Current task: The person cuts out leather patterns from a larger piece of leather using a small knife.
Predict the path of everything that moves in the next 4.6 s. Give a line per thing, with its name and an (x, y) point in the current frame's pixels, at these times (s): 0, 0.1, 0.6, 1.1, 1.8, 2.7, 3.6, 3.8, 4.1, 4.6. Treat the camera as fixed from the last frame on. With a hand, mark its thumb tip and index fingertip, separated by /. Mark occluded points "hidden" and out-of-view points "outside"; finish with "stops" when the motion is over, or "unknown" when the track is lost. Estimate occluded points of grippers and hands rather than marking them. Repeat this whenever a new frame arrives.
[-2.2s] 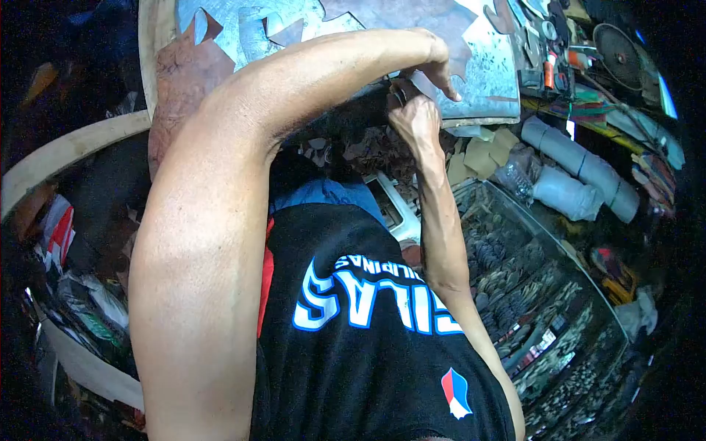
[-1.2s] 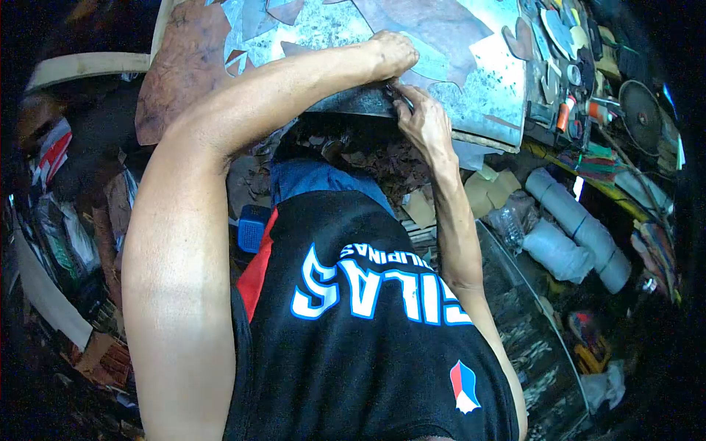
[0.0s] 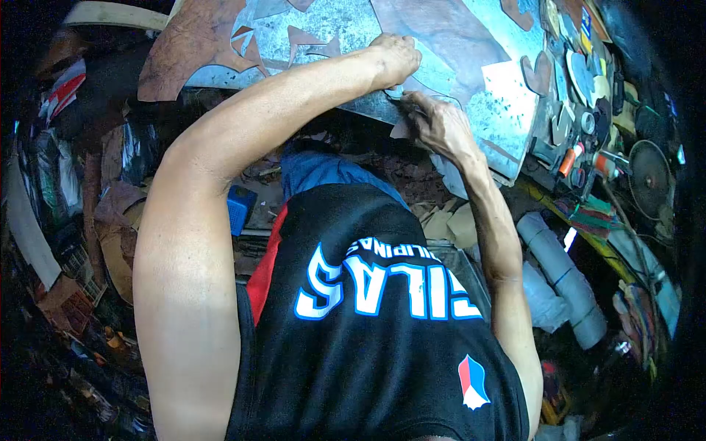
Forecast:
small cutting knife: (406, 104) (407, 102) (417, 100) (424, 102) (485, 83) (405, 40) (430, 29) (440, 30) (433, 46) (429, 47)
left hand: (390, 83)/(406, 59) (390, 83)/(407, 59) (388, 79)/(403, 58) (390, 80)/(391, 71) (424, 93)/(419, 66) (437, 82)/(421, 60) (436, 81)/(421, 53) (438, 84)/(422, 52) (436, 86)/(420, 54) (432, 85)/(418, 53)
right hand: (417, 115)/(409, 100) (420, 112)/(408, 96) (438, 105)/(414, 91) (446, 112)/(427, 94) (485, 85)/(482, 74) (414, 39)/(402, 36) (437, 28)/(425, 24) (448, 39)/(435, 28) (441, 51)/(431, 40) (438, 50)/(429, 40)

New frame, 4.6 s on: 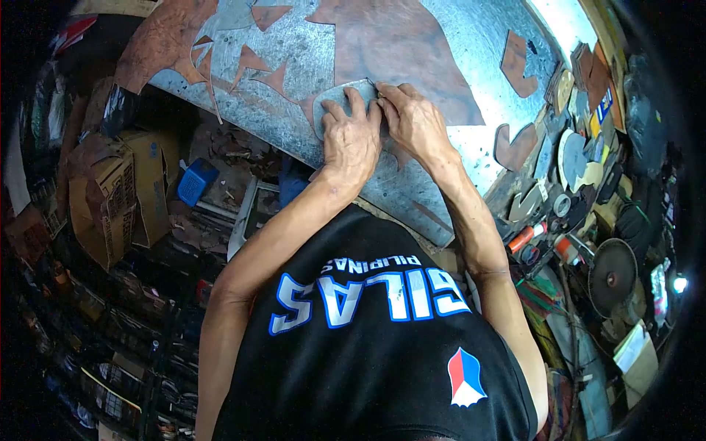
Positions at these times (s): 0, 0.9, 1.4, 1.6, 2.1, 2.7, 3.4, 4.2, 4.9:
small cutting knife: (379, 95) (418, 146) (423, 155) (404, 149) (398, 150) (384, 173) (381, 167) (349, 137) (342, 122)
left hand: (374, 135)/(368, 98) (379, 137)/(372, 101) (377, 139)/(396, 119) (377, 134)/(399, 121) (378, 129)/(394, 121) (378, 128)/(392, 119) (343, 121)/(349, 114) (324, 127)/(334, 104) (321, 131)/(325, 111)
right hand: (387, 102)/(383, 87) (426, 154)/(423, 142) (420, 161)/(425, 151) (401, 152)/(411, 143) (395, 155)/(405, 148) (381, 177)/(390, 168) (386, 175)/(382, 159) (359, 136)/(347, 129) (352, 119)/(339, 115)

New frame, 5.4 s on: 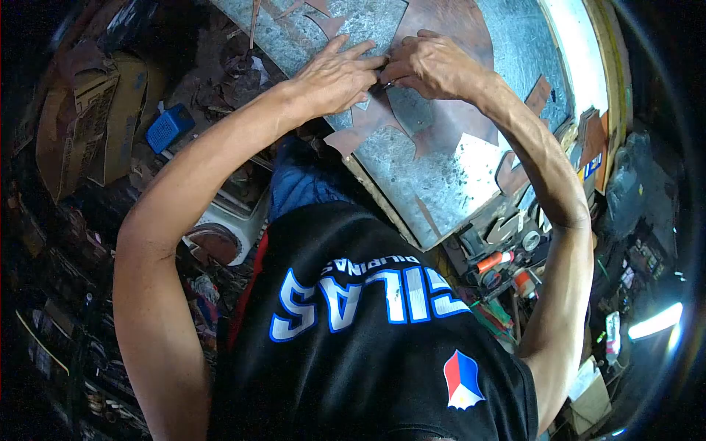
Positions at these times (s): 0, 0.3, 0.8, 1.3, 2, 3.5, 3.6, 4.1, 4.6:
small cutting knife: (389, 84) (390, 82) (392, 78) (397, 80) (396, 119) (420, 151) (421, 151) (438, 154) (425, 102)
left hand: (361, 95)/(362, 85) (363, 93)/(364, 83) (362, 94)/(365, 83) (362, 93)/(365, 82) (360, 92)/(363, 79) (393, 106)/(424, 67) (391, 106)/(423, 66) (387, 121)/(377, 88) (338, 142)/(333, 152)
right hand: (398, 82)/(385, 76) (402, 81)/(390, 72) (406, 78)/(396, 68) (408, 80)/(399, 72) (404, 128)/(405, 121) (430, 160)/(429, 150) (432, 160)/(430, 151) (442, 160)/(441, 147) (395, 118)/(424, 84)

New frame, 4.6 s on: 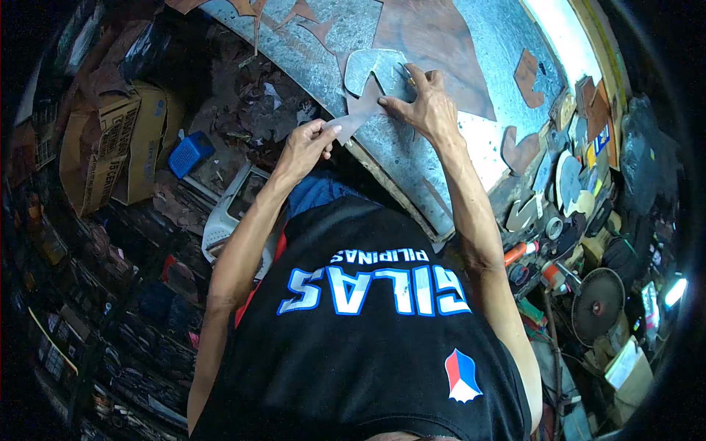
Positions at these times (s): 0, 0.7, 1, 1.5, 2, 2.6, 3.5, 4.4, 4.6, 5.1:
small cutting knife: (411, 82) (458, 80) (465, 109) (457, 169) (455, 198) (483, 185) (466, 179) (506, 190) (526, 162) (510, 143)
gray notched pattern template: (381, 68) (442, 56) (448, 80) (428, 145) (432, 169) (462, 141) (441, 144) stops
notched brown leather cutout: hidden (430, 74) (436, 106) (422, 162) (438, 150) (455, 84) (523, 73) hidden hidden hidden
stack of notched leather cutouts: (527, 79) (527, 79) (527, 79) (527, 79) (527, 79) (527, 79) (527, 79) (512, 110) (495, 120) (474, 109)
thin leather strip: hidden (422, 53) (440, 74) hidden hidden hidden hidden hidden hidden hidden
left hand: (337, 126)/(336, 138) (347, 95)/(343, 77) (449, 84)/(453, 31) (318, 118)/(317, 98) (411, 168)/(424, 151) (458, 77)/(453, 82) (518, 69)/(527, 46) (515, 90)/(518, 84) (481, 103)/(483, 92) (457, 92)/(464, 84)
right hand: (387, 100)/(409, 67) (446, 80)/(449, 81) (451, 111)/(450, 114) (442, 172)/(446, 181) (458, 175)/(446, 170) (480, 173)/(480, 171) (462, 173)/(457, 173) (504, 176)/(521, 174) (522, 148)/(524, 139) (505, 133)/(512, 121)

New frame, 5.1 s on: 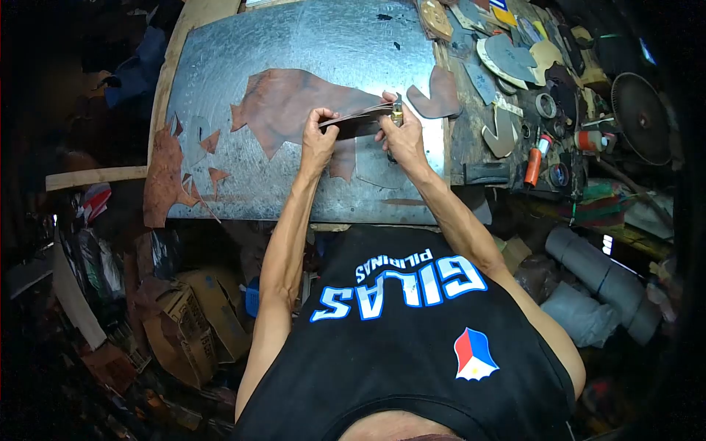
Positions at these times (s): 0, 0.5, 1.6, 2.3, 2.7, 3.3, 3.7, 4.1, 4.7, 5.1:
small cutting knife: (397, 115) (400, 112) (438, 153) (412, 202) (399, 174) (397, 183) (394, 198) (411, 183) (394, 193) (380, 213)
gray notched pattern template: (376, 168) (376, 168) (372, 153) (369, 198) (333, 174) (336, 179) (343, 192) (361, 193) (366, 167) (360, 183)
stack of notched leather cutouts: (357, 121) (358, 116) (385, 62) stops
left hand: (335, 126)/(332, 117) (333, 125)/(334, 119) (394, 201)/(395, 178) (369, 235)/(379, 223) (293, 162)/(304, 150) (298, 164)/(309, 156) (309, 183)/(316, 171) (320, 189)/(331, 180) (304, 172)/(309, 162) (252, 122)/(242, 101)
right hand: (383, 116)/(383, 98) (389, 112)/(386, 103) (426, 155)/(428, 144) (398, 201)/(397, 186) (380, 178)/(377, 170) (379, 187)/(378, 180) (377, 202)/(380, 202) (389, 186)/(390, 182) (374, 193)/(376, 182) (363, 208)/(371, 196)

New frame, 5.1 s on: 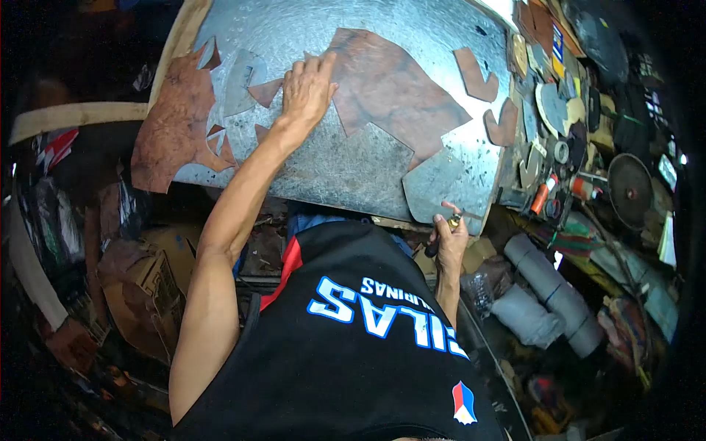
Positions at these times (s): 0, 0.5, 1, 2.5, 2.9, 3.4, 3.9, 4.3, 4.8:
small cutting knife: (451, 224) (468, 212) (464, 214) (442, 177) (428, 158) (416, 180) (415, 182) (417, 179) (462, 151)
gray notched pattern template: (430, 187) (437, 175) (437, 179) (389, 163) (377, 155) stops
left hand: (335, 86)/(331, 56) (342, 83)/(335, 52) (410, 76)/(418, 62) (329, 118)/(331, 96) (357, 166)/(350, 138) (356, 164)/(348, 136) (355, 167)/(350, 137) (355, 165)/(351, 132) (355, 166)/(348, 131)
right hand: (437, 215)/(442, 204) (457, 202)/(461, 193) (457, 204)/(459, 198) (427, 169)/(426, 163) (415, 155)/(415, 150) (411, 181)/(416, 161) (410, 185)/(414, 164) (412, 183)/(417, 162) (456, 154)/(462, 143)

